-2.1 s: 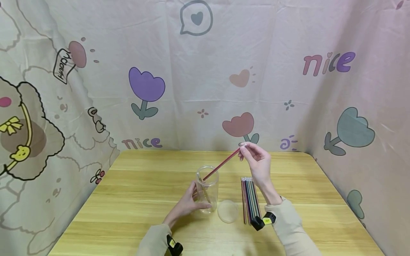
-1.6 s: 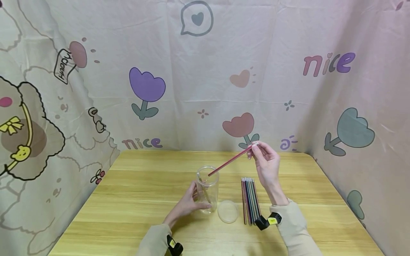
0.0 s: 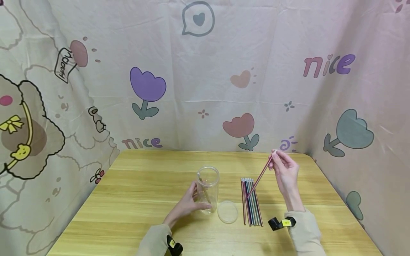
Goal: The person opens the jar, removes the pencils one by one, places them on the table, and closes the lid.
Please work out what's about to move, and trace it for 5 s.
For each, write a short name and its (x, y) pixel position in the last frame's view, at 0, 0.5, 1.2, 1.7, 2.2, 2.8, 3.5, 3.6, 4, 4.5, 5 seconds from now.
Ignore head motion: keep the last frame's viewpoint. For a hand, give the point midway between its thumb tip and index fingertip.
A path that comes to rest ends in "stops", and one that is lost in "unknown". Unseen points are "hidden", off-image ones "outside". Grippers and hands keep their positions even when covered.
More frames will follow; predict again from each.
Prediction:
red pencil: (261, 175) (265, 187) (265, 195) (264, 198) (263, 200) (263, 201) (260, 202) stops
right hand: (269, 154) (262, 162) (259, 171) (256, 173) (254, 178) (253, 181) (252, 183) stops

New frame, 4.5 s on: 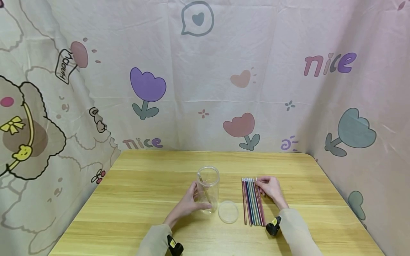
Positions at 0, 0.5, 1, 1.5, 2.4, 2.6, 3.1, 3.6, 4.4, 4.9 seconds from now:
right hand: (251, 184) (251, 184) (251, 184) (251, 184) (251, 179) (249, 175) (240, 168) (224, 167) (200, 176) (194, 179)

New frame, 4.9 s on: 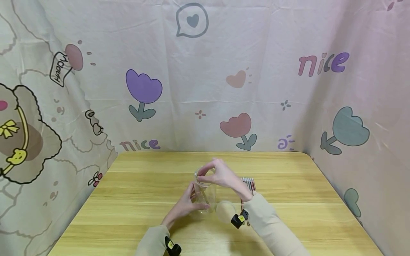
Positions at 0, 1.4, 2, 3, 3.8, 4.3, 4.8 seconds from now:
yellow pencil: (202, 191) (203, 187) (205, 179) (220, 165) (236, 158) (256, 163) (263, 178)
right hand: (191, 180) (197, 174) (205, 166) (231, 151) (253, 144) (264, 144) (263, 151)

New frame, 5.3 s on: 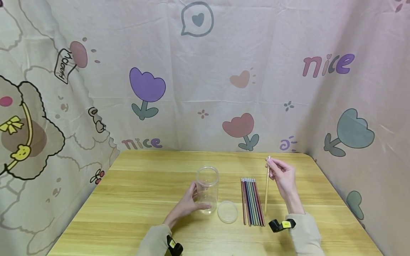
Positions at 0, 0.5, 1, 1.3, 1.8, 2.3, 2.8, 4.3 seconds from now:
yellow pencil: (267, 187) (267, 195) (266, 198) (265, 199) (263, 201) stops
right hand: (263, 162) (260, 170) (257, 175) (257, 178) (254, 181) (252, 182) (252, 183) (244, 185)

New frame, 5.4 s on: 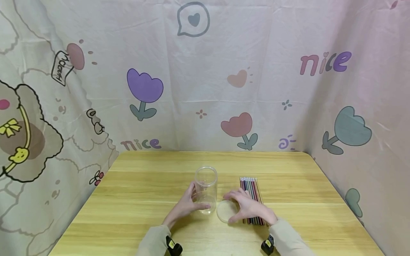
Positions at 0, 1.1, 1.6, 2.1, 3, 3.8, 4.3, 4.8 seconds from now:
round translucent jar lid: (226, 211) (230, 197) (229, 186) (231, 173) (219, 171) (208, 173) stops
right hand: (221, 214) (222, 200) (223, 188) (225, 176) (215, 173) (202, 174) (200, 176) (197, 176)

